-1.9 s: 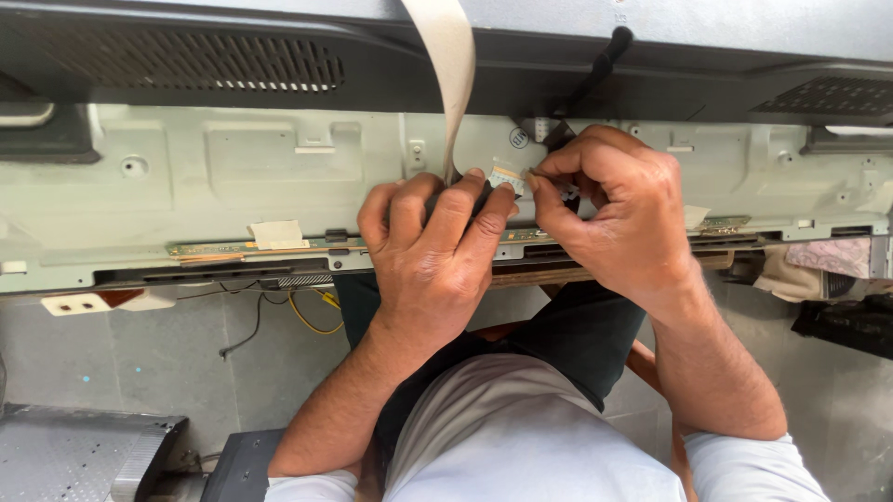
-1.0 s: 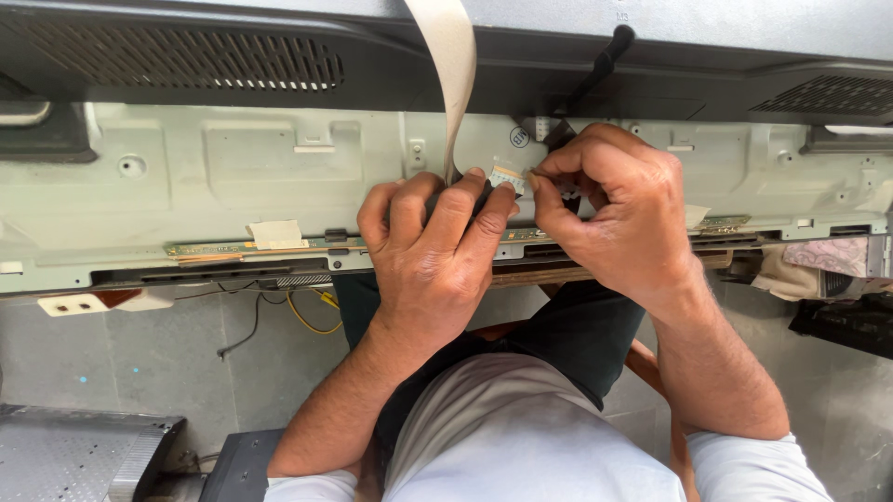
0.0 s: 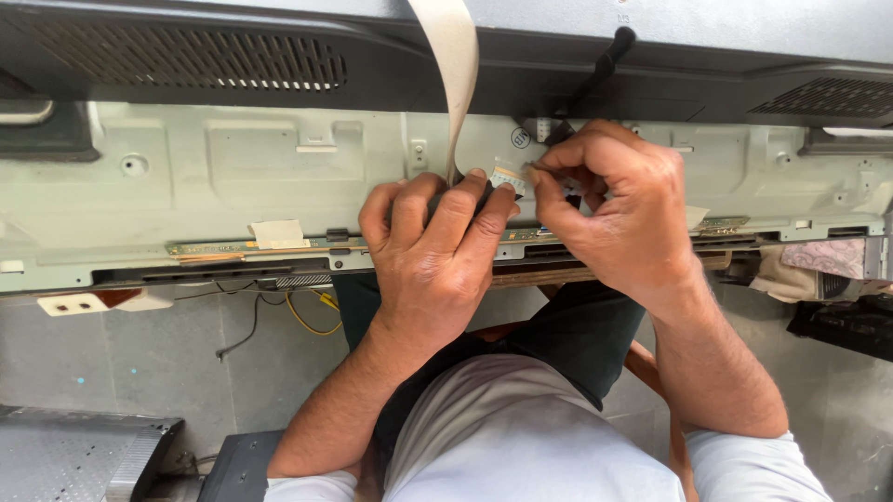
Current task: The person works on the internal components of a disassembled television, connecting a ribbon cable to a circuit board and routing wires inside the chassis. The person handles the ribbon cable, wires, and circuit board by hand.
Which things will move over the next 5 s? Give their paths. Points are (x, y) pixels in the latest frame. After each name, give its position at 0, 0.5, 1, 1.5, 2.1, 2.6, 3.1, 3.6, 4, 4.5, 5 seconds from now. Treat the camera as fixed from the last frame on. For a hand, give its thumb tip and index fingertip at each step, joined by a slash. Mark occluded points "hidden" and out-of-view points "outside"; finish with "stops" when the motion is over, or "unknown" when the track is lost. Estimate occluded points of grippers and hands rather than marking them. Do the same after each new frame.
flat white ribbon cable with black tape: (459, 98) (466, 98) (468, 97) (470, 97) (469, 96) (469, 95) (456, 92) (442, 95) stops
small blade in white paper: (533, 169) (517, 168) (513, 169) (512, 168) (513, 163) (516, 157) (538, 172) (561, 187) (581, 200) (540, 221) (554, 195)
left hand: (501, 209)/(505, 184) (511, 209)/(500, 185) (509, 205)/(501, 181) (508, 207)/(501, 180) (510, 209)/(502, 185) (510, 208)/(501, 184) (505, 211)/(491, 185) stops
right hand: (540, 174)/(551, 167) (525, 172)/(533, 161) (525, 174)/(530, 164) (525, 174)/(530, 164) (526, 168)/(534, 159) (526, 158)/(536, 154) (540, 231)/(542, 231) (532, 223)/(543, 217) (591, 197)/(593, 194) (554, 215)/(559, 212) (561, 186)/(569, 180)

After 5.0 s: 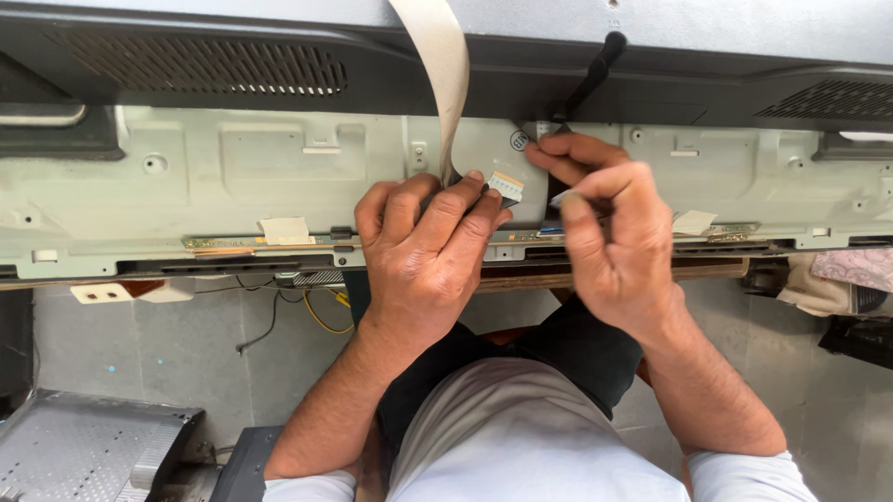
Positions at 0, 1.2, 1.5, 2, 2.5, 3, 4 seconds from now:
flat white ribbon cable with black tape: (451, 98) (469, 98) (472, 96) (475, 96) (475, 96) (471, 95) (444, 102)
small blade in white paper: (561, 198) (519, 164) (516, 167) (519, 164) (519, 163) (556, 157) (536, 158)
right hand: (568, 190)/(577, 184) (531, 168)/(536, 163) (526, 170)/(534, 170) (529, 166)/(540, 166) (527, 167)/(540, 164) (560, 149)/(567, 146) (543, 163)/(547, 155)

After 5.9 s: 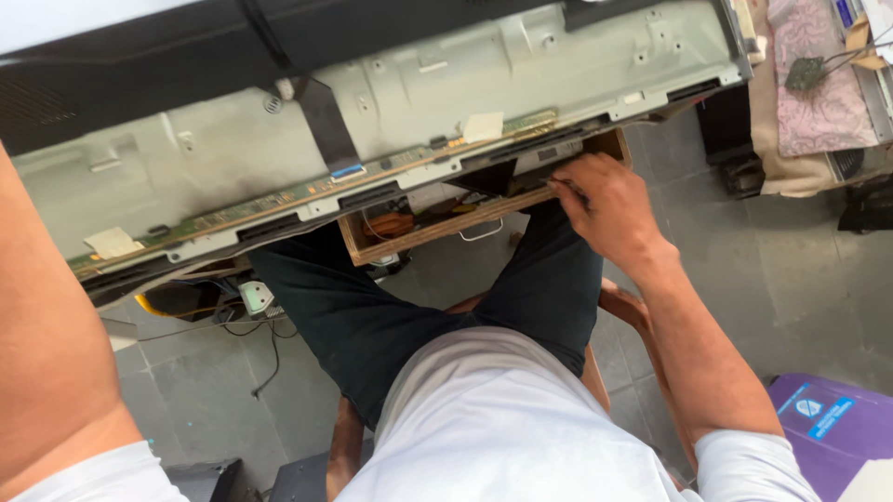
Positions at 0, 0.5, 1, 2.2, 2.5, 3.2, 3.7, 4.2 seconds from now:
right hand: (557, 187)/(555, 178) (524, 173)/(514, 158) (615, 133)/(615, 121) outside outside outside outside outside

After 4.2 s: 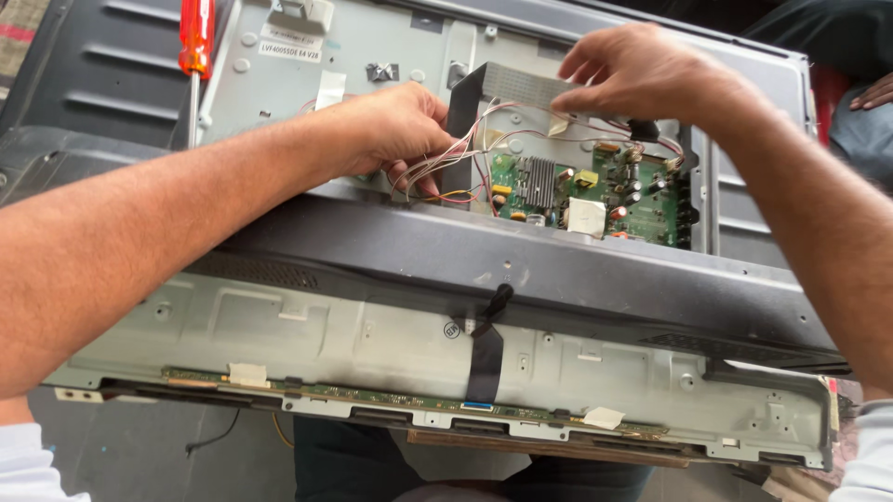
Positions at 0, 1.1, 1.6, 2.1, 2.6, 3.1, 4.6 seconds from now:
flat white ribbon cable with black tape: (502, 84) (505, 74) (505, 62) (496, 72) (498, 72) (509, 65) (520, 103)
bunch of red and white wires: (495, 125) (495, 125) (495, 125) (495, 125) (495, 125) (495, 125) (472, 65)
left hand: (467, 146)/(452, 156) (492, 92)/(509, 86) (517, 71)/(516, 115) (515, 128)/(501, 149) (499, 109)/(508, 87) (495, 61)/(506, 95) (501, 94)/(504, 93)
right hand: (557, 107)/(570, 76) (550, 78)/(559, 82) (554, 61)/(570, 51) (552, 41)/(567, 36) (553, 71)/(548, 66) (572, 118)/(607, 105) (618, 103)/(610, 92)

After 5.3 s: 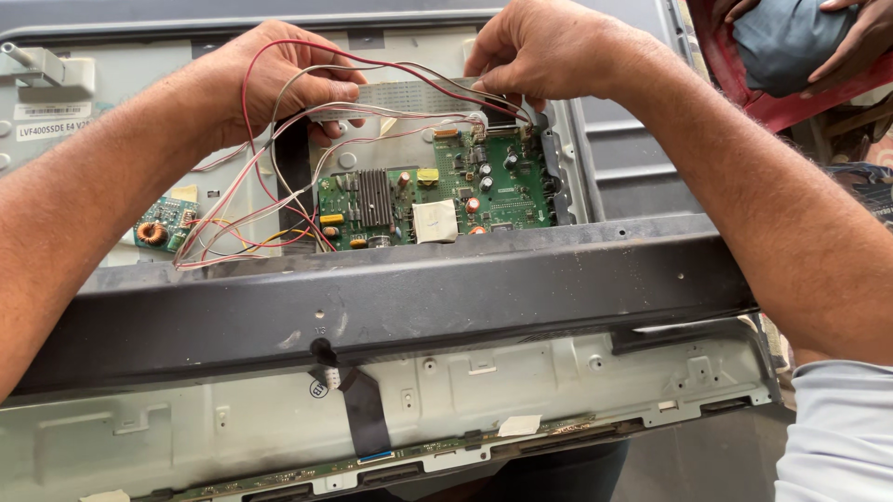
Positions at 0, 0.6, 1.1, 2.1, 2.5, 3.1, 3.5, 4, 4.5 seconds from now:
flat white ribbon cable with black tape: (391, 98) (392, 99) (393, 99) (369, 65) (353, 68) (354, 81) (338, 107) (330, 148) (372, 222)
bunch of red and white wires: (304, 70) (303, 70) (300, 70) (281, 67) (276, 45) (311, 50) (337, 66) (327, 59) (342, 149)
left hand: (356, 94)/(361, 89) (357, 97)/(362, 88) (357, 95)/(363, 86) (360, 51)/(359, 53) (353, 54)/(344, 60) (407, 72)/(394, 60) (431, 81)/(437, 68) (443, 139)/(445, 149) (474, 193)/(471, 201)
right hand: (483, 89)/(474, 79) (488, 88)/(479, 79) (486, 90)/(480, 78) (491, 54)/(471, 54) (463, 53)/(450, 48) (455, 57)/(450, 61) (453, 57)/(447, 66) (519, 180)/(506, 153) (533, 258)/(508, 219)

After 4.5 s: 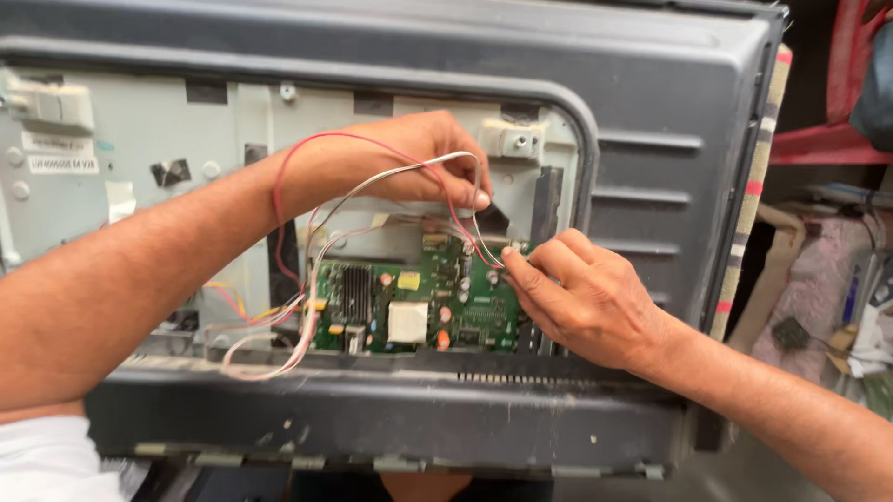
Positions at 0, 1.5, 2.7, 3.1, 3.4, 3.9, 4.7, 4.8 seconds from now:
flat white ribbon cable with black tape: (377, 216) (387, 276) (393, 286) (397, 287) (397, 288) (395, 287) (395, 266) (392, 259)
bunch of red and white wires: (349, 167) (341, 260) (340, 276) (343, 281) (344, 279) (351, 273) (345, 247) (343, 233)
left hand: (482, 210)/(481, 206) (485, 257)/(489, 253) (495, 264)/(505, 261) (495, 266)/(503, 263) (495, 266)/(505, 262) (499, 263)/(505, 259) (497, 251)/(508, 250) (498, 246)/(508, 245)
right hand: (521, 287)/(505, 253) (515, 341)/(499, 307) (534, 347)/(513, 316) (539, 345)/(518, 313) (537, 341)/(519, 311) (525, 335)/(523, 308) (520, 325)/(515, 300) (523, 317)/(515, 291)

